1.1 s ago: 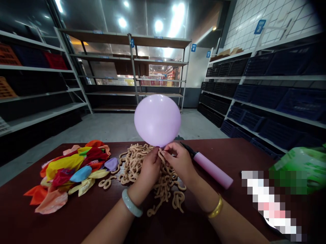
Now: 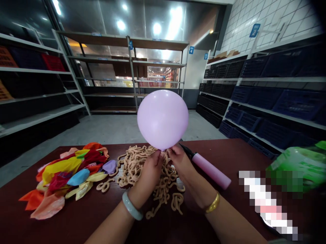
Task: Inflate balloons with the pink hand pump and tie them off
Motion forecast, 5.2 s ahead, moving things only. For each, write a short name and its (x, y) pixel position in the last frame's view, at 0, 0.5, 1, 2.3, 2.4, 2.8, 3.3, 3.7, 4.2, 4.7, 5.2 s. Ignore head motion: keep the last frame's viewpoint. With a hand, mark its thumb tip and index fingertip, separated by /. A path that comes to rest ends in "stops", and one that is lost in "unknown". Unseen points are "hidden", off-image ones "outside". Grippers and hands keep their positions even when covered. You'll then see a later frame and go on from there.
lilac balloon: (163, 120) (174, 125) (147, 123) hidden hidden hidden hidden hidden hidden hidden hidden
lilac balloon: (110, 167) (110, 167) (110, 167) (115, 152) (115, 151) (141, 143) (150, 145) (159, 148) (136, 147) (135, 145) (133, 144)
pink hand pump: (208, 168) (208, 168) (208, 168) (208, 168) (208, 168) (208, 168) (208, 168) (208, 168) (208, 168) (198, 156) (166, 161)
left hand: (163, 154)/(164, 159) (169, 155)/(166, 164) (161, 151)/(159, 159) (116, 147)/(125, 146) (115, 146)/(128, 151) (138, 141)/(149, 145) (151, 147)/(153, 144) (160, 150)/(164, 147) (147, 145)/(147, 145) (138, 143)/(142, 140) (132, 142)/(136, 141)

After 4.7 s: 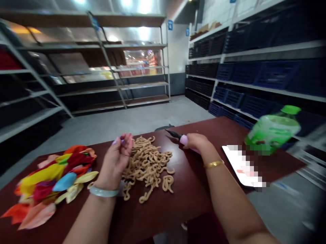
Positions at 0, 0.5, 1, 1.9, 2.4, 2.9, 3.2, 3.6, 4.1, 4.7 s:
lilac balloon: (118, 141) (116, 141) (113, 142) (110, 142) (111, 143) (107, 150) (112, 146) (71, 142) (89, 160) (97, 147)
pink hand pump: (184, 140) (153, 150) (154, 150) (154, 150) (154, 151) (154, 153) (154, 154) (152, 155) (156, 152) (158, 150)
left hand: (120, 139)/(123, 135) (112, 139)/(116, 138) (115, 137)/(120, 139) (112, 137)/(117, 136) (116, 138)/(121, 141) (116, 139)/(120, 138) (116, 140)/(123, 145) (95, 138)/(98, 140) (108, 138)/(113, 143) (104, 138)/(109, 141)
right hand: (182, 147)/(185, 140) (150, 157)/(154, 147) (152, 156)/(155, 147) (150, 158)/(152, 148) (150, 160)/(152, 149) (150, 162)/(150, 151) (149, 164)/(148, 152) (150, 166)/(149, 152) (152, 161)/(151, 147) (155, 159)/(154, 147)

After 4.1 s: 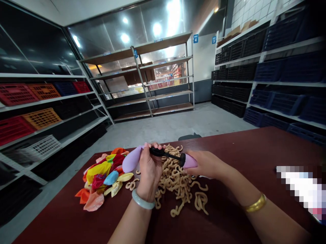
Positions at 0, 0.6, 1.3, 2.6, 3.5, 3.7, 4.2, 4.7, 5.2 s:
lilac balloon: (132, 160) (137, 150) (129, 147) (106, 151) (102, 151) (116, 148) (129, 144) (106, 150) (129, 144)
left hand: (147, 143)/(151, 148) (145, 142)/(148, 146) (150, 144)/(150, 148) (135, 144)/(134, 149) (132, 145)/(132, 148) (143, 145)/(143, 150) (154, 146)/(154, 150) (138, 145)/(137, 149) (157, 146)/(158, 150)
right hand: (185, 171)/(182, 156) (188, 169)/(185, 156) (184, 173)/(182, 158) (187, 166)/(188, 157) (188, 165)/(189, 156) (187, 167)/(188, 158) (182, 167)/(182, 158) (189, 166)/(190, 157) (183, 168)/(182, 158)

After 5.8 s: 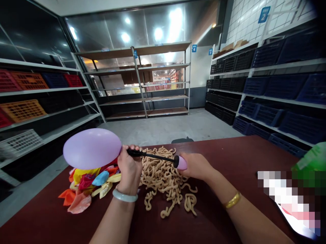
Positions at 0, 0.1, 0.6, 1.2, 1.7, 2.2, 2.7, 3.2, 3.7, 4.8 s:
lilac balloon: (93, 148) (103, 146) (124, 148) (80, 148) (122, 145) (93, 139) (118, 143) (96, 142) (110, 143) (103, 141)
left hand: (129, 144)/(128, 149) (136, 145)/(135, 150) (153, 149)/(156, 151) (123, 143)/(122, 148) (152, 148)/(153, 153) (131, 143)/(130, 147) (151, 148)/(151, 151) (138, 143)/(138, 148) (145, 146)/(145, 150) (145, 147)/(144, 150)

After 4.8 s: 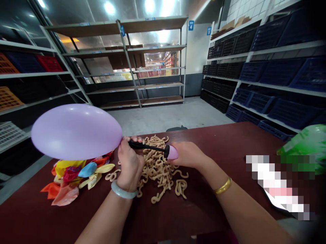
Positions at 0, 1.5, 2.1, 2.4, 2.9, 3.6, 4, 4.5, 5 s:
lilac balloon: (77, 131) hidden (52, 135) (85, 135) (82, 128) (101, 137) (85, 130) (74, 145) (97, 137)

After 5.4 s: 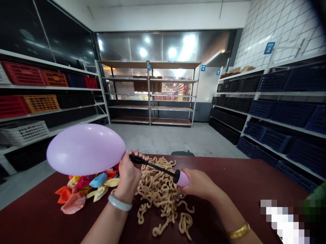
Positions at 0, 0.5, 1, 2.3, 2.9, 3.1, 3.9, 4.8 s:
lilac balloon: (86, 149) (125, 146) (117, 137) (100, 133) (122, 140) (125, 135) (116, 124) (204, 138)
pink hand pump: (182, 178) (182, 180) (178, 176) (181, 175) (180, 177) (180, 176) (199, 169) (221, 190)
left hand: (135, 150)/(133, 154) (157, 159)/(156, 162) (150, 154)/(149, 158) (141, 149)/(138, 153) (159, 157)/(158, 161) (159, 157)/(159, 161) (141, 150)/(140, 152) (179, 173)/(178, 184)
right hand: (182, 190)/(182, 180) (180, 192)/(181, 182) (176, 184)/(178, 174) (180, 184)/(181, 174) (176, 186)/(180, 175) (174, 187)/(174, 166) (197, 174)/(195, 164) (179, 172)/(175, 171)

